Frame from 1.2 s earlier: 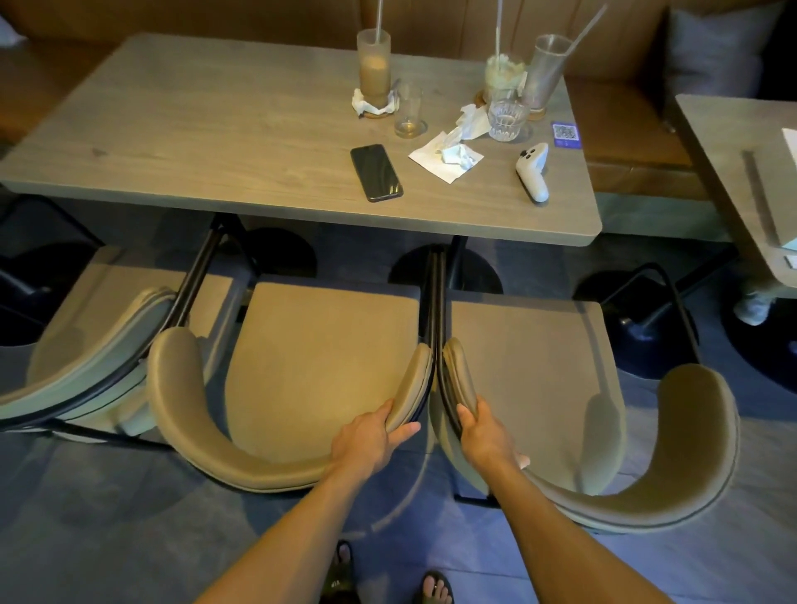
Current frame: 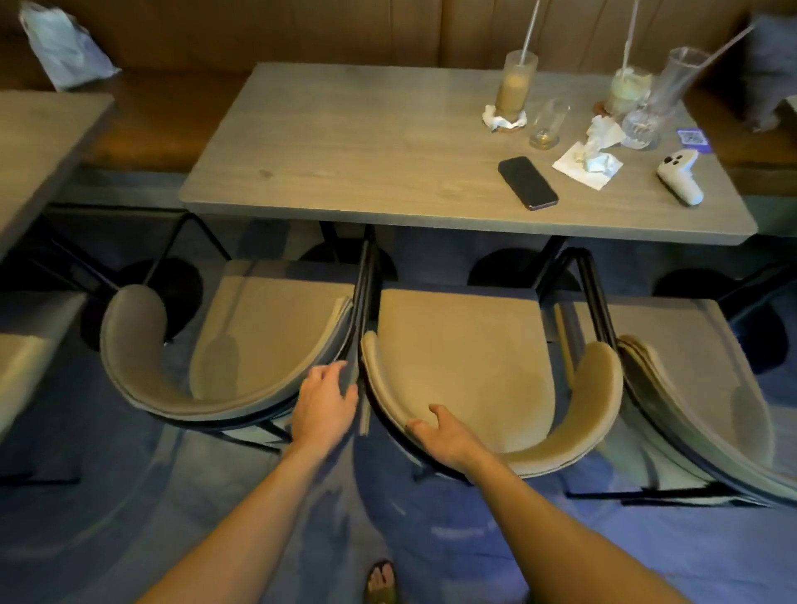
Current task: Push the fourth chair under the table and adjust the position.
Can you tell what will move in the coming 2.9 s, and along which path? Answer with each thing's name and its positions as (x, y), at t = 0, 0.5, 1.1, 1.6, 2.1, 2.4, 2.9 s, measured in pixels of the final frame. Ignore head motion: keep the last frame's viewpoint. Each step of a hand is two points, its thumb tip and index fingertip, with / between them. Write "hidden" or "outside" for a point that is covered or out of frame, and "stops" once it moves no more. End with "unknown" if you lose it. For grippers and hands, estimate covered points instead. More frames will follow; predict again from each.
beige curved-back chair: (249, 349) (242, 348) (236, 358) (235, 369) (233, 369) (231, 376) (192, 428)
beige curved-back chair: (479, 380) (460, 375) (461, 375) (461, 377) (460, 378) (462, 385) (496, 433)
left hand: (354, 380)/(345, 361) (315, 378)/(298, 354) (304, 395)/(299, 374) (310, 402)/(302, 385) (325, 395)/(307, 388) (320, 405)/(296, 391) (358, 317)/(374, 342)
right hand: (411, 418)/(431, 405) (389, 397)/(398, 386) (390, 395)/(396, 387) (390, 398)/(397, 388) (389, 395)/(397, 385) (398, 401)/(409, 393) (514, 323)/(502, 367)

